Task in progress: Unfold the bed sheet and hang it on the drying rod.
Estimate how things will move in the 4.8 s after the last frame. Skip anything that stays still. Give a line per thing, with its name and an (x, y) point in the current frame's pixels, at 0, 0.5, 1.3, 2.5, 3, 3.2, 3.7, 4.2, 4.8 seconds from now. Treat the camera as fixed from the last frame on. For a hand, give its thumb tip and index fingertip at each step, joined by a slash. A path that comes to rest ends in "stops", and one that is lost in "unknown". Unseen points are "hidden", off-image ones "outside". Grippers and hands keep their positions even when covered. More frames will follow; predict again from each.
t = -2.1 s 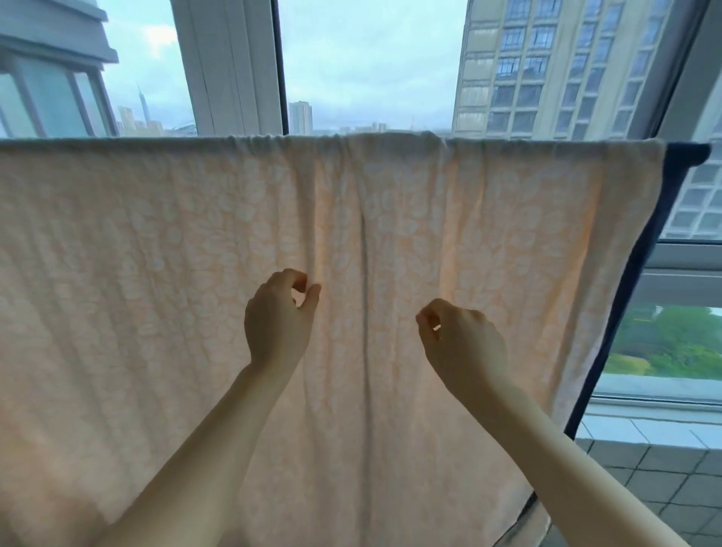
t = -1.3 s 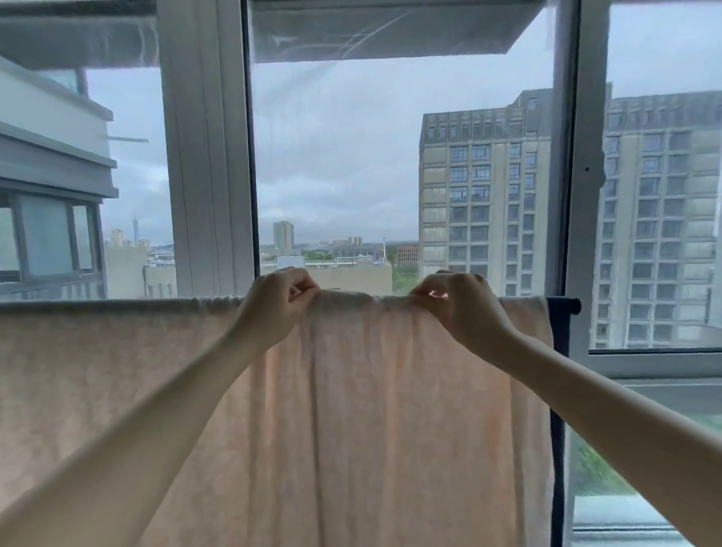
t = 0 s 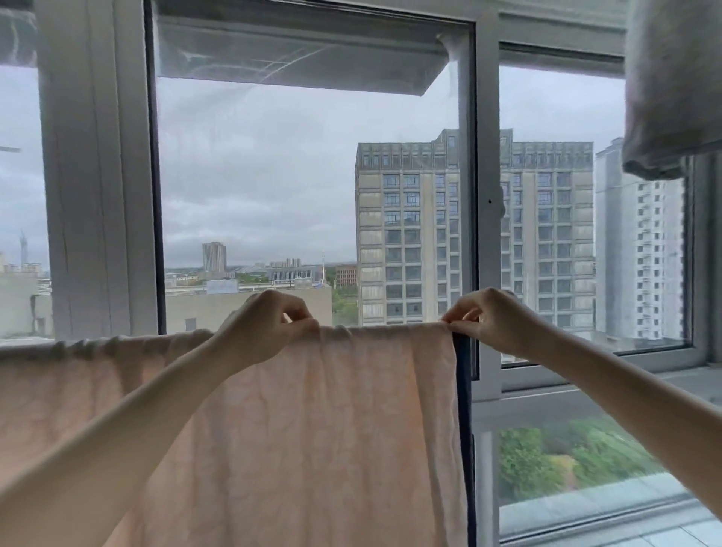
peach patterned bed sheet: (282, 445) (275, 434) (281, 447) (259, 446) (156, 453) (131, 455) (148, 453) (95, 456) outside
left hand: (316, 322)/(312, 329) (264, 312)/(261, 321) (288, 321)/(269, 339) (237, 315)/(248, 321) (151, 345)/(159, 336) (149, 333)/(156, 332) (217, 314)/(221, 321) (95, 341)/(105, 344) outside
right hand: (449, 331)/(443, 325) (445, 305)/(442, 307) (429, 313)/(424, 312) (393, 312)/(392, 318) (242, 328)/(245, 312) (245, 324)/(245, 324) (315, 309)/(312, 312) (173, 331)/(183, 316) (10, 352)/(37, 333)

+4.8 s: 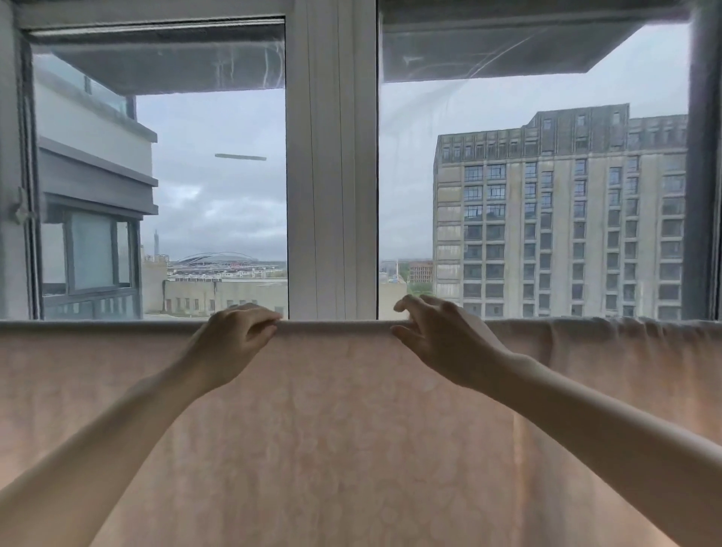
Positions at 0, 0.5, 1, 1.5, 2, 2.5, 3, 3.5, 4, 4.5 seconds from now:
peach patterned bed sheet: (355, 440) (335, 435) (347, 436) (299, 429) (216, 430) (152, 427) (141, 422) (123, 431) (88, 434) (5, 439)
left hand: (273, 329)/(281, 318) (281, 315)/(284, 312) (327, 322)/(329, 319) (252, 321)/(257, 320) (155, 323)/(164, 317) (131, 327)/(135, 320) (129, 316)/(129, 319) (83, 329)/(88, 324) (38, 319)/(54, 310) outside
right hand: (391, 325)/(394, 310) (400, 305)/(398, 309) (434, 309)/(433, 315) (349, 319)/(352, 317) (247, 325)/(262, 326) (230, 316)/(229, 324) (200, 310)/(200, 314) (196, 324)/(200, 323) (149, 318)/(146, 314) (29, 323)/(44, 301)

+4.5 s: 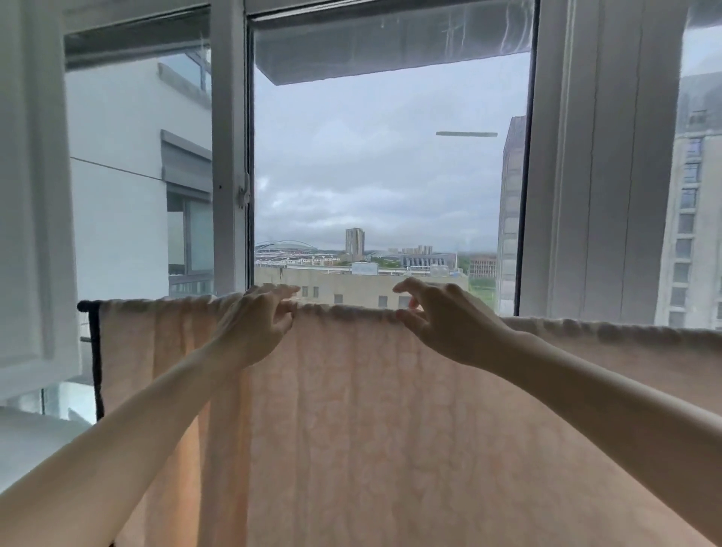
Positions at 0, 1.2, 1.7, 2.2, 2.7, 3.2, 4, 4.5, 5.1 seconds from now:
peach patterned bed sheet: (378, 434) (357, 428) (333, 425) (283, 407) (233, 409) (238, 408) (216, 403) (223, 399) (217, 393)
left hand: (292, 313)/(298, 290) (317, 316)/(318, 306) (325, 318)/(338, 303) (213, 309)/(219, 279) (180, 304)/(185, 303) (170, 303)/(173, 301) (111, 310)/(100, 304) (122, 310)/(132, 323) (159, 317)/(165, 319)
right hand: (396, 310)/(394, 287) (406, 332)/(402, 305) (348, 318)/(355, 301) (258, 314)/(270, 291) (251, 298)/(256, 305) (297, 294)/(295, 301) (196, 304)/(203, 285) (201, 301)/(205, 305) (187, 310)/(181, 307)

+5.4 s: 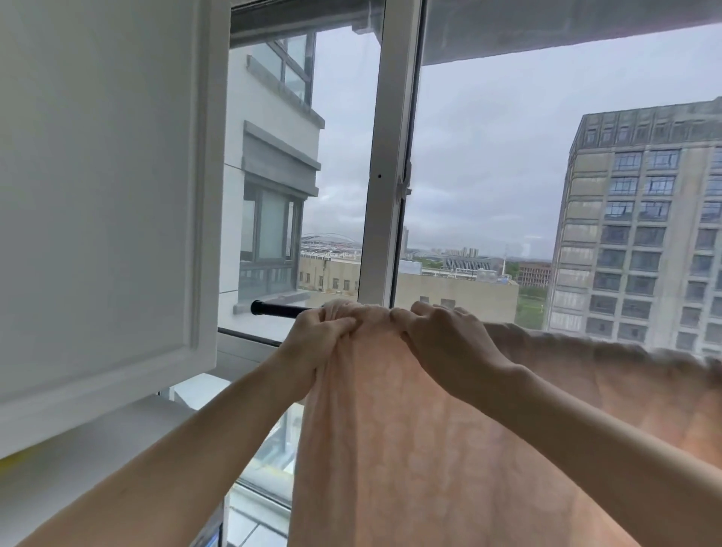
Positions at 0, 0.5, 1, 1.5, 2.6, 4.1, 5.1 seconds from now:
peach patterned bed sheet: (463, 451) (403, 421) (343, 416) (300, 428) (327, 442) (388, 434) (442, 455)
left hand: (355, 322)/(361, 320) (285, 292)/(286, 292) (237, 286)/(239, 294) (141, 355)/(158, 376) (253, 353)/(250, 365) (244, 272)/(250, 271) (364, 339)/(366, 310)
right hand: (407, 330)/(391, 319) (368, 305)/(386, 319) (297, 290)/(317, 311) (264, 283)/(279, 301) (281, 288)/(290, 298) (391, 287)/(390, 291) (455, 315)/(464, 324)

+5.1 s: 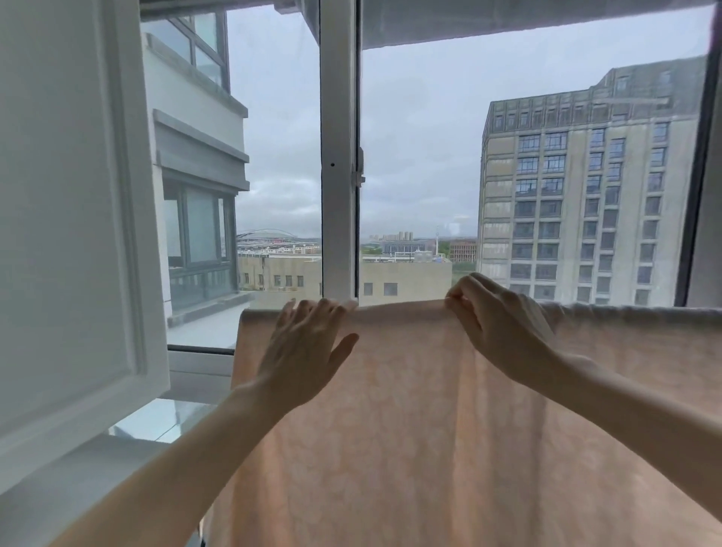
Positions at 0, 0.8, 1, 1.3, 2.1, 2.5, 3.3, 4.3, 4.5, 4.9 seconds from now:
peach patterned bed sheet: (451, 434) (480, 421) (487, 420) (513, 421) (527, 423) (606, 442) (642, 473) (670, 443) (665, 444) (672, 452)
left hand: (355, 333)/(350, 304) (392, 337)/(380, 302) (434, 338)/(416, 299) (480, 341)/(458, 301) (474, 334)/(453, 300) (571, 332)/(542, 303) (608, 347)/(557, 304) (663, 364)/(623, 310) (661, 363)/(622, 308) (641, 361)/(612, 307)
right hand: (447, 297)/(455, 305) (517, 274)/(513, 274) (521, 287)/(519, 293) (546, 288)/(531, 295) (611, 292)/(609, 295) (614, 300)/(607, 298) (667, 303)/(653, 302) (708, 296)/(684, 300) outside outside

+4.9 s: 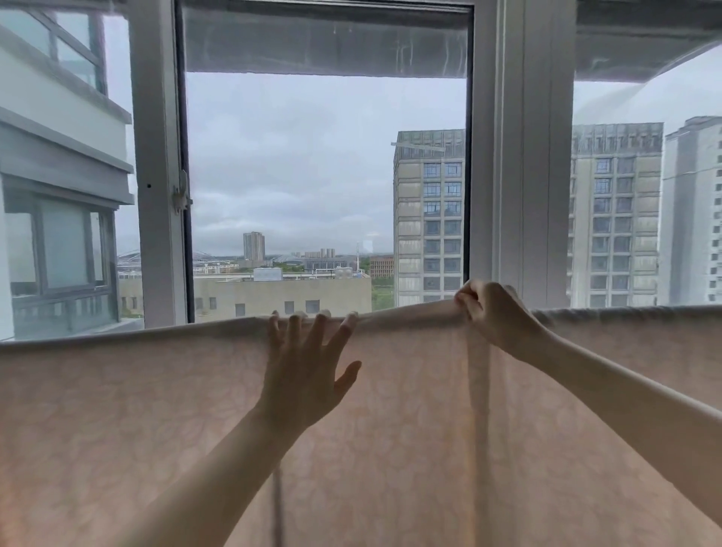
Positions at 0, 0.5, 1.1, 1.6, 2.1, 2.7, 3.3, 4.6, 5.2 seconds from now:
peach patterned bed sheet: (372, 434) (414, 441) (413, 433) (428, 432) (508, 436) (542, 438) (549, 438) (601, 427) (661, 414)
left hand: (357, 362)/(344, 318) (429, 362)/(407, 319) (420, 361)/(406, 312) (428, 358)/(412, 311) (517, 348)/(489, 312) (518, 354)/(489, 310) (523, 349)/(485, 315) (601, 352)/(573, 305) (654, 343)/(625, 308)
right hand: (458, 293)/(457, 301) (468, 305)/(455, 307) (532, 286)/(524, 293) (521, 303)/(516, 302) (551, 310)/(524, 302) (579, 300)/(572, 305) (644, 298)/(636, 302) (676, 299)/(666, 300) (696, 300)/(677, 298)

